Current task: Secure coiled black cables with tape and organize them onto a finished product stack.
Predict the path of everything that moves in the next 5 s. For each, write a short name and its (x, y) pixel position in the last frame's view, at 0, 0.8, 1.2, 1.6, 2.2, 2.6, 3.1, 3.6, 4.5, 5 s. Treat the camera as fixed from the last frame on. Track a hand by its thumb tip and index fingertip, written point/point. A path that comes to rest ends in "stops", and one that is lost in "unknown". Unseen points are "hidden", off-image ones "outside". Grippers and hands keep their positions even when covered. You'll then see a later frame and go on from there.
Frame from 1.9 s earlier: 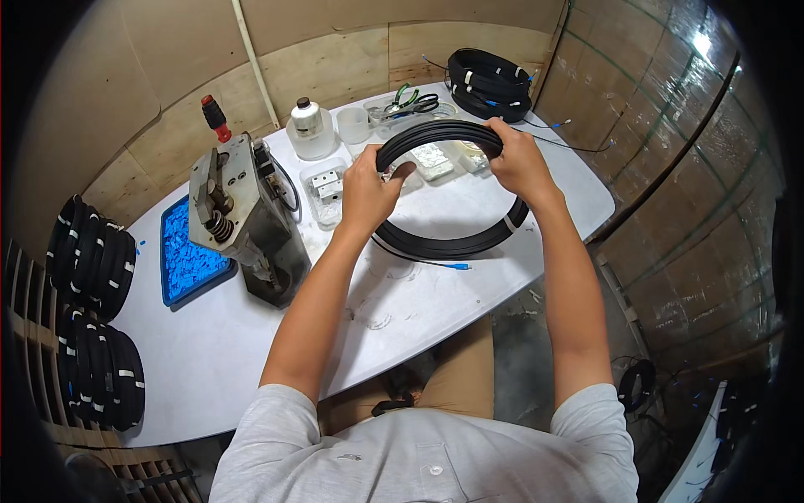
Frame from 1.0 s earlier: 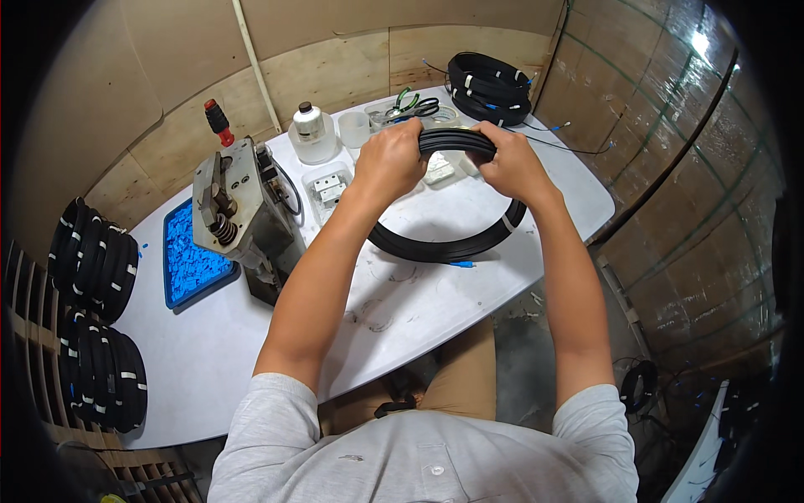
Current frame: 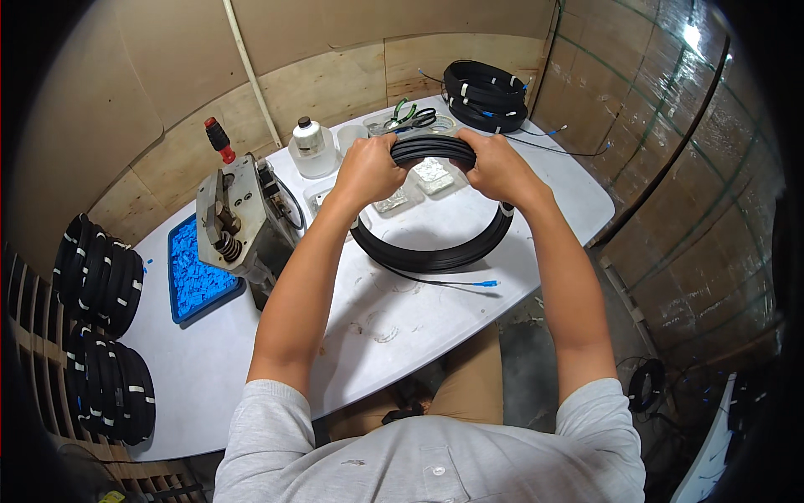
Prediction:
black cable coil with blue connectors: (431, 202) (441, 195) (442, 195) (439, 194) (440, 195) (441, 196) (441, 198) (459, 205) (456, 202) (447, 208)
roll of white masking tape: hidden hidden hidden hidden hidden hidden (466, 145) (466, 151) (464, 101) (451, 122)
left hand: (417, 161)/(398, 157) (426, 154)/(416, 133) (423, 152)/(414, 133) (421, 151)/(409, 138) (427, 152)/(413, 145) (419, 154)/(415, 144) (411, 168)/(406, 158) (421, 194)/(417, 180) (456, 155)/(445, 122) (437, 144)/(424, 143)
right hand: (465, 166)/(458, 149) (459, 146)/(445, 131) (462, 138)/(448, 138) (452, 160)/(445, 130) (463, 161)/(452, 134) (464, 163)/(455, 136) (480, 161)/(479, 158) (476, 169)/(473, 165) (465, 130)/(466, 121) (454, 148)/(453, 141)

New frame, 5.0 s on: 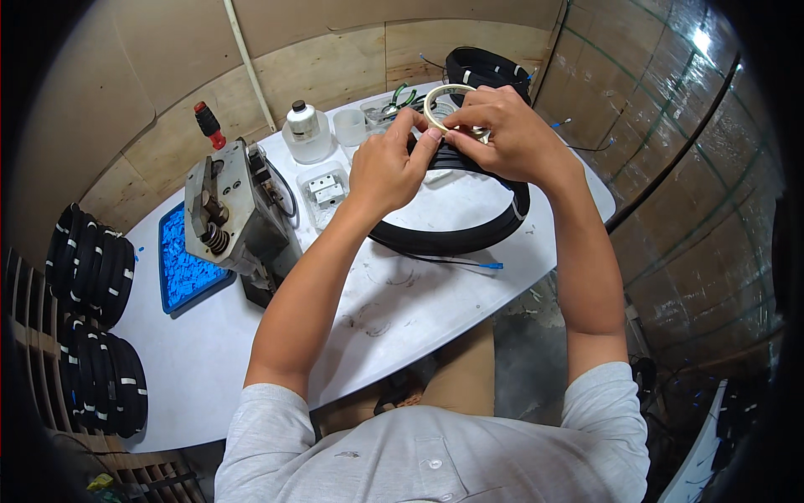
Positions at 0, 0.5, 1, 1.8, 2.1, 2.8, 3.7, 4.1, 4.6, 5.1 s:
roll of white masking tape: (452, 109) (443, 118) (514, 118) (493, 129) (499, 150) (466, 204) (440, 196) (437, 186) (436, 193) (429, 187)
left hand: (437, 133)/(423, 131) (429, 132)/(418, 132) (462, 166)/(427, 140) (474, 172)/(455, 132) (466, 158)/(450, 127) (454, 159)/(446, 130) (449, 163)/(438, 133) (445, 163)/(440, 133) (430, 156)/(436, 134) (421, 160)/(430, 136)
right hand: (455, 137)/(454, 130) (448, 116)/(450, 115) (489, 57)/(502, 63) (456, 111)/(476, 113) (467, 116)/(483, 121) (479, 157)/(476, 148) (441, 166)/(437, 171) (441, 169)/(439, 160) (481, 119)/(484, 121) (427, 133)/(407, 116)

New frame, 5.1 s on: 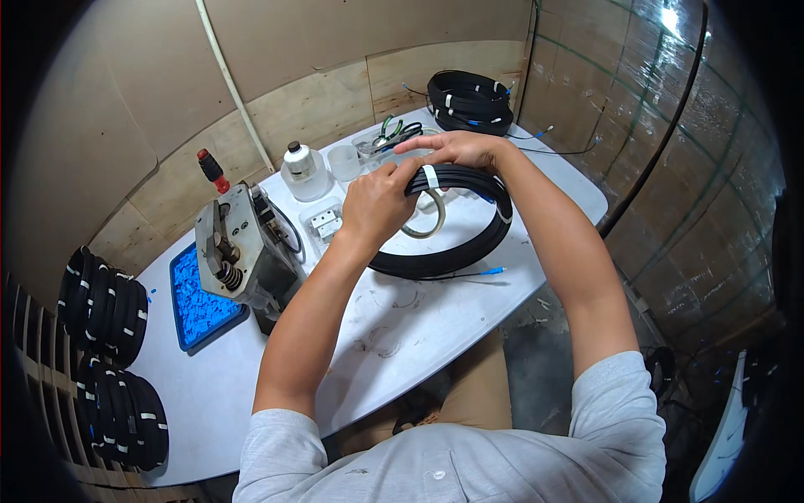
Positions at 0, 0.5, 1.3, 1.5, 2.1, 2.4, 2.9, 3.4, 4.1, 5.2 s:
roll of white masking tape: (422, 213) (419, 155) (447, 175) (452, 223) (445, 208) (442, 217) (453, 230) (447, 231) (443, 214) (489, 192)
left hand: (411, 188)/(417, 165) (413, 186)/(413, 169) (413, 178)/(407, 166) (413, 179)/(406, 167) (419, 183)/(410, 169) (417, 183)/(407, 168) (425, 181)/(418, 166) (422, 183)/(414, 168) (416, 180)/(409, 166) (429, 178)/(398, 170)
right hand: (414, 162)/(394, 148) (422, 153)/(409, 131) (459, 213)/(467, 205) (451, 259)/(461, 252) (439, 181)/(440, 186) (452, 180)/(439, 188) (453, 194)/(446, 198) (450, 193)/(446, 205) (442, 179)/(438, 194) (475, 187)/(491, 178)

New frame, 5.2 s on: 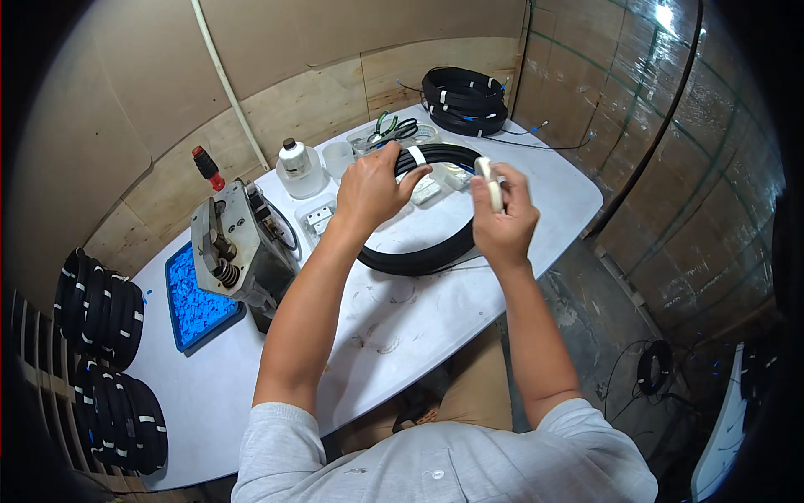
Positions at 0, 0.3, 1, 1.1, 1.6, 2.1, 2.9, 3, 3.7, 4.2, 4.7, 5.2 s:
black cable coil with blue connectors: (422, 209) (427, 211) (433, 212) (433, 213) (438, 206) (420, 200) (438, 209) (437, 208) (451, 207) (458, 210) stops
roll of white masking tape: (489, 185) (517, 136) (476, 148) (477, 151) (508, 163) (523, 165) (512, 171) (512, 170) (522, 175) (532, 177) (502, 149) (510, 146)
left hand: (428, 172)/(396, 164) (406, 175)/(398, 161) (408, 172)/(398, 163) (407, 176)/(397, 168) (392, 179)/(378, 163) (377, 171)/(374, 156) (397, 183)/(386, 164) (389, 176)/(384, 164) (438, 185)/(407, 138) (430, 182)/(417, 172) (415, 174)/(425, 142) (428, 182)/(425, 166)
right hand: (474, 180)/(490, 171) (463, 152)/(519, 109) (461, 175)/(468, 138) (462, 178)/(469, 141) (471, 176)/(492, 153) (482, 187)/(515, 156) (485, 180)/(501, 162) (484, 181)/(501, 162) (492, 180)/(512, 167) (503, 180)/(520, 164) (479, 153)/(489, 155) (483, 149)/(494, 145)

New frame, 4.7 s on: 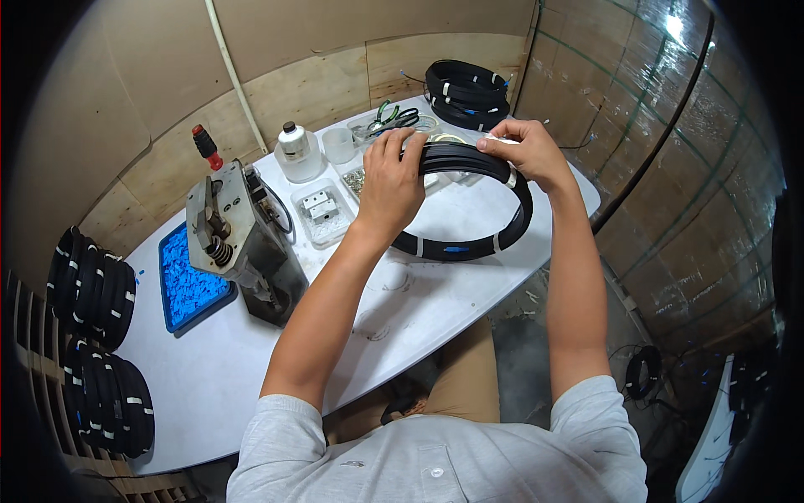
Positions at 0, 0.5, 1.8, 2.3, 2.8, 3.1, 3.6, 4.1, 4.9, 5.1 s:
black cable coil with blue connectors: (454, 201) (452, 202) (438, 205) (440, 206) (439, 207) (436, 208) (435, 207) (428, 207) (436, 209) (435, 209)
roll of white masking tape: (502, 142) (510, 140) (509, 163) (509, 162) (480, 147) (478, 147) (475, 146) (463, 143) (472, 149) (472, 147)
left hand: (414, 162)/(426, 131) (427, 170)/(424, 155) (428, 192)/(413, 167) (419, 170)/(411, 163) (429, 176)/(423, 161) (404, 181)/(417, 156) (407, 178)/(417, 152) (394, 183)/(409, 153) (422, 177)/(403, 176) (423, 174)/(407, 164)
right hand: (479, 145)/(489, 148) (483, 141)/(494, 138) (492, 178)/(501, 158) (480, 180)/(499, 153) (471, 174)/(474, 147) (470, 171)/(473, 145) (466, 170)/(467, 144) (459, 167)/(459, 141) (457, 176)/(465, 149) (456, 175)/(464, 148)

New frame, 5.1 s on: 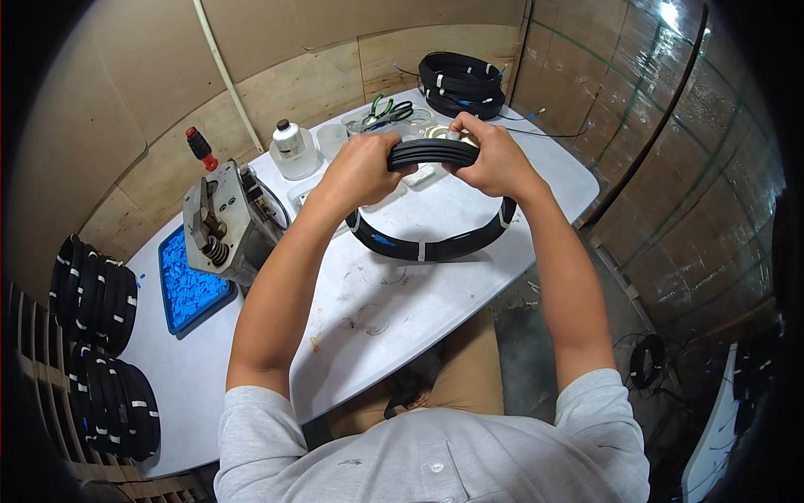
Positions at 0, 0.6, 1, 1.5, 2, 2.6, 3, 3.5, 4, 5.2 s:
roll of white masking tape: (465, 137) (460, 135) (461, 135) (464, 137) (469, 139) (472, 141) (473, 136) (453, 119) (444, 120) (478, 150)
left hand: (416, 166)/(399, 156) (411, 169)/(418, 146) (417, 161)/(414, 147) (420, 164)/(409, 154) (413, 166)/(407, 155) (413, 159)/(411, 147) (429, 157)/(418, 148) (425, 131)/(416, 121) (419, 142)/(417, 135) (462, 180)/(431, 133)
right hand: (449, 165)/(457, 139) (450, 164)/(455, 136) (448, 162)/(454, 135) (447, 167)/(454, 136) (443, 169)/(456, 132) (441, 170)/(457, 143) (446, 155)/(455, 129) (459, 131)/(435, 91) (454, 130)/(439, 103) (453, 115)/(473, 108)

